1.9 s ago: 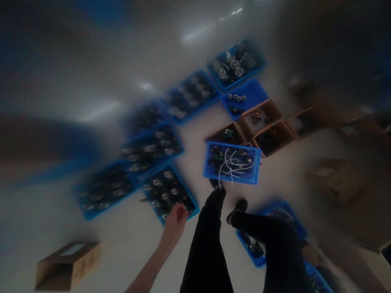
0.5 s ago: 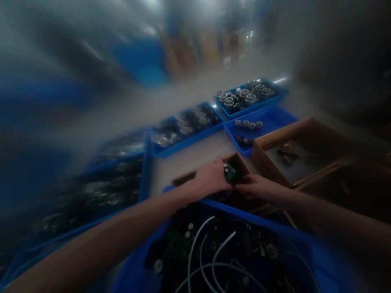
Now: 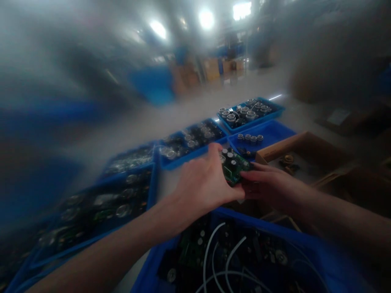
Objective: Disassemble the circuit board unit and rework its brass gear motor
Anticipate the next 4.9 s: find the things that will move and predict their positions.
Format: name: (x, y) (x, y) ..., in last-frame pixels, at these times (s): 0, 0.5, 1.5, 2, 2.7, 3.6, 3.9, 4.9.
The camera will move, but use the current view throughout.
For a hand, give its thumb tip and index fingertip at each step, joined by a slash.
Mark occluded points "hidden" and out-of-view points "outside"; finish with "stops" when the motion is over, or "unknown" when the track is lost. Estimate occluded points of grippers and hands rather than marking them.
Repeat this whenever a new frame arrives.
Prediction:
green circuit board unit in black housing: (233, 167) (265, 197) (299, 253) (293, 246) (290, 255) (291, 250) (283, 203) hidden
left hand: (244, 189)/(220, 151) (277, 248)/(249, 164) outside/(280, 195) outside/(277, 194) outside/(272, 199) outside/(274, 198) (334, 289)/(286, 164) unknown
right hand: (241, 176)/(232, 169) (284, 203)/(266, 184) unknown

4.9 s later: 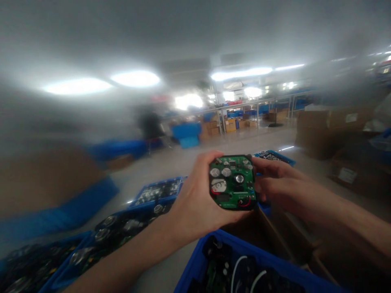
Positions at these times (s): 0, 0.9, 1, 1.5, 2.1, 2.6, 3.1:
green circuit board unit in black housing: (232, 182) (293, 241) (292, 237) (292, 234) (287, 233) (282, 234) (280, 233)
left hand: (246, 209)/(222, 155) (290, 266)/(290, 195) (291, 263)/(290, 192) (296, 264)/(295, 193) (291, 264)/(289, 194) (285, 267)/(283, 196) (283, 271)/(280, 196)
right hand: (253, 189)/(237, 165) (336, 264)/(325, 238) (337, 262)/(326, 235) (335, 259)/(324, 228) (323, 256)/(318, 228) (314, 254)/(313, 231) (308, 252)/(311, 231)

